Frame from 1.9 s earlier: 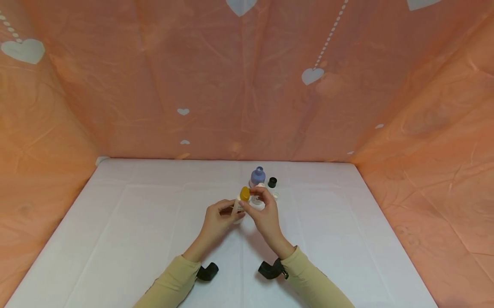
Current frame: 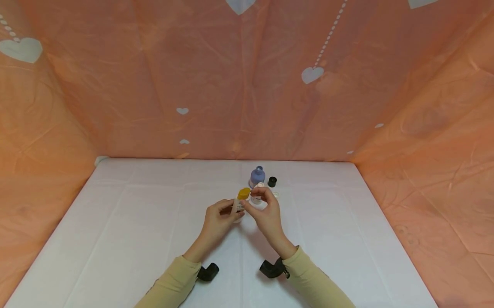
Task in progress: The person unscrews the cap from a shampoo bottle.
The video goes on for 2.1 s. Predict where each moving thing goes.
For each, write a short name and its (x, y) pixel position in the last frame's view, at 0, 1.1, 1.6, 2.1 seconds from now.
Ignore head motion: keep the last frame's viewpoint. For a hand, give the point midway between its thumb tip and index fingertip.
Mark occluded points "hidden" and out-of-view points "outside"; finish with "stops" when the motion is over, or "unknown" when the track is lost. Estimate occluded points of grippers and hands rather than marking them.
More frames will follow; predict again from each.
small white shampoo bottle with printed label: (238, 210) (240, 210) (243, 208) (250, 205)
yellow bottle cap: (244, 194) (250, 195) (258, 191) (277, 195)
left hand: (240, 209) (242, 211) (243, 211) (250, 207)
right hand: (244, 197) (245, 194) (253, 190) (271, 195)

